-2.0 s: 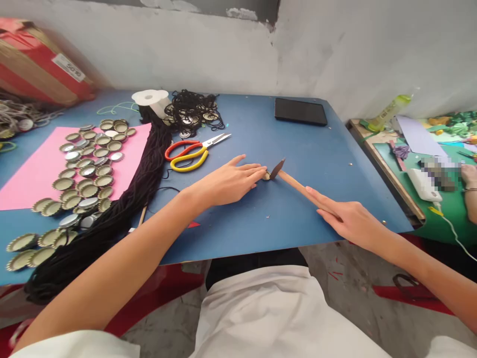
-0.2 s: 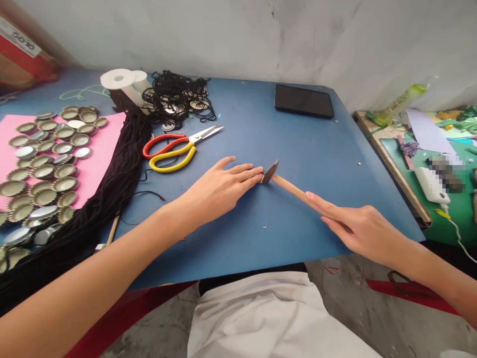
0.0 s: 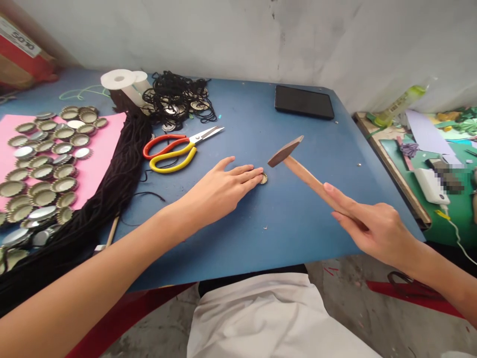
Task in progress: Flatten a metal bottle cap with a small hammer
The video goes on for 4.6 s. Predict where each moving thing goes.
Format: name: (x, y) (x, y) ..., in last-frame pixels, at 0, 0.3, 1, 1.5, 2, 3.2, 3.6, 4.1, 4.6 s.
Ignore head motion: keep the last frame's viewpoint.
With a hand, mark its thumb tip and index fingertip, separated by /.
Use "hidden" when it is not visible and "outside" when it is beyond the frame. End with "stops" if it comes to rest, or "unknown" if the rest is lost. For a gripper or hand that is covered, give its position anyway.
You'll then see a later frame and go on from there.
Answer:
small hammer with wooden handle: (307, 178) (304, 191) (300, 188) (310, 174) (305, 187) (303, 187) (304, 180) (296, 187) (302, 185)
left hand: (234, 187)/(263, 180) (243, 183)/(263, 180) (240, 185)/(263, 181) (243, 186)/(262, 180) (241, 181)/(261, 181) (246, 184)/(261, 181) (237, 184)/(261, 180) stops
right hand: (338, 211)/(326, 187) (338, 217)/(321, 194) (333, 212)/(311, 190) (339, 205)/(322, 178) (334, 215)/(316, 190) (331, 214)/(312, 189) (339, 212)/(322, 188) (334, 211)/(313, 185) (332, 215)/(312, 191)

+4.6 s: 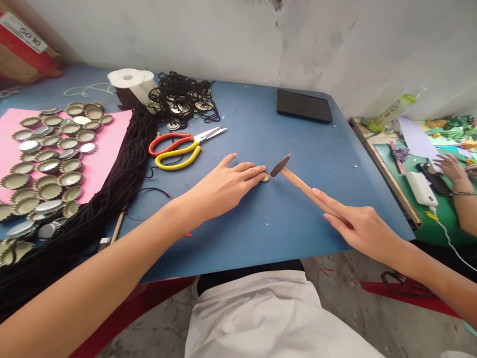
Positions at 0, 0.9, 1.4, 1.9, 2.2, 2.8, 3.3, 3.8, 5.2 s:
small hammer with wooden handle: (301, 185) (299, 184) (302, 185) (298, 189) (297, 188) (324, 167) (301, 190) (302, 179) (300, 190)
left hand: (241, 182)/(264, 177) (237, 185)/(266, 177) (238, 183)/(265, 176) (241, 183)/(264, 178) (234, 183)/(265, 179) (234, 182)/(264, 178) (230, 182)/(264, 181) (239, 181)/(265, 180) (231, 185)/(266, 181)
right hand: (329, 213)/(311, 190) (332, 208)/(313, 183) (328, 214)/(312, 190) (325, 216)/(308, 193) (327, 214)/(307, 192) (338, 206)/(321, 181) (327, 215)/(314, 187) (330, 209)/(311, 182) (327, 216)/(311, 187)

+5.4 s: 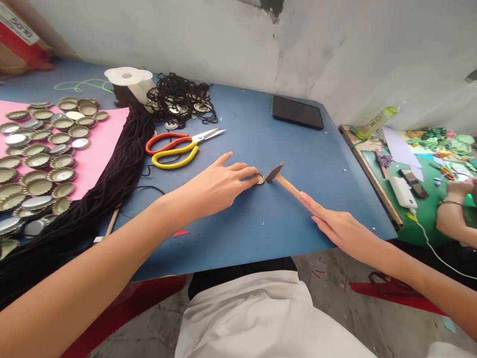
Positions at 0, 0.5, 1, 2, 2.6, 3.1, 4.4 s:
small hammer with wooden handle: (294, 192) (295, 184) (291, 187) (289, 189) (299, 182) (296, 186) (289, 189)
right hand: (315, 217)/(301, 192) (319, 210)/(301, 187) (320, 211)/(301, 187) (313, 209)/(296, 189) (323, 205)/(307, 182) (316, 206)/(301, 185) (315, 211)/(296, 190)

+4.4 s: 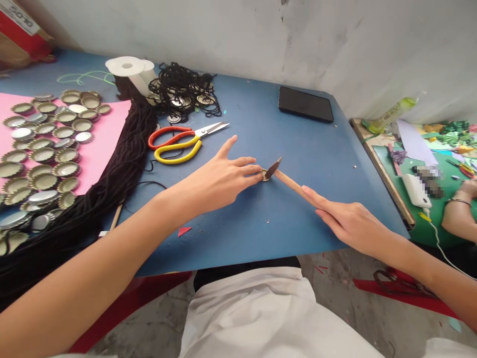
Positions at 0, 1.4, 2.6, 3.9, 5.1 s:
small hammer with wooden handle: (294, 186) (310, 182) (322, 161) (298, 179) (301, 179)
left hand: (235, 180)/(262, 185) (259, 174)/(265, 173) (248, 176)/(264, 175) (252, 184)/(266, 176) (252, 184)/(267, 178)
right hand: (321, 209)/(302, 188) (326, 204)/(315, 181) (333, 195)/(322, 165) (319, 204)/(305, 181) (320, 202)/(307, 179)

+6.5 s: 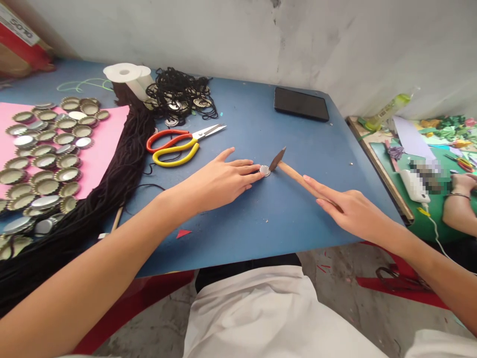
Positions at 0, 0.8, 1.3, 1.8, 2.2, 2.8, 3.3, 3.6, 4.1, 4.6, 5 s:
small hammer with wooden handle: (297, 177) (295, 178) (299, 174) (309, 163) (300, 172) (299, 177) (317, 161) (303, 173) (301, 183) (313, 162) (312, 162)
left hand: (248, 181)/(264, 176) (246, 181)/(264, 176) (247, 181)/(263, 177) (243, 180)/(267, 177) (244, 180)/(267, 175) (230, 177)/(266, 174) (233, 181)/(266, 178) stops
right hand: (321, 200)/(304, 178) (320, 198)/(306, 173) (317, 196)/(304, 173) (328, 192)/(315, 166) (321, 194)/(307, 169) (316, 198)/(304, 176) (334, 195)/(321, 167) (325, 201)/(309, 176) (320, 205)/(305, 178) (329, 199)/(314, 172) (330, 193)/(317, 165)

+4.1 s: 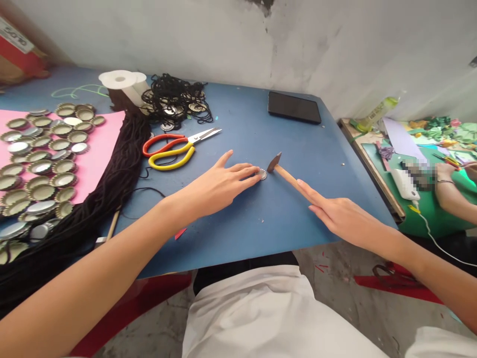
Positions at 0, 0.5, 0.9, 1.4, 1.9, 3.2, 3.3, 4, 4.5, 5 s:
small hammer with wooden handle: (294, 183) (304, 163) (303, 163) (288, 185) (288, 186) (301, 163) (287, 181) (291, 182) (295, 169) (290, 179)
right hand: (313, 204)/(298, 178) (320, 197)/(305, 172) (321, 192)/(308, 165) (308, 206)/(293, 184) (310, 207)/(292, 186) (317, 195)/(303, 170) (310, 202)/(293, 179) (309, 202)/(294, 180) (315, 196)/(300, 172) (310, 201)/(294, 178)

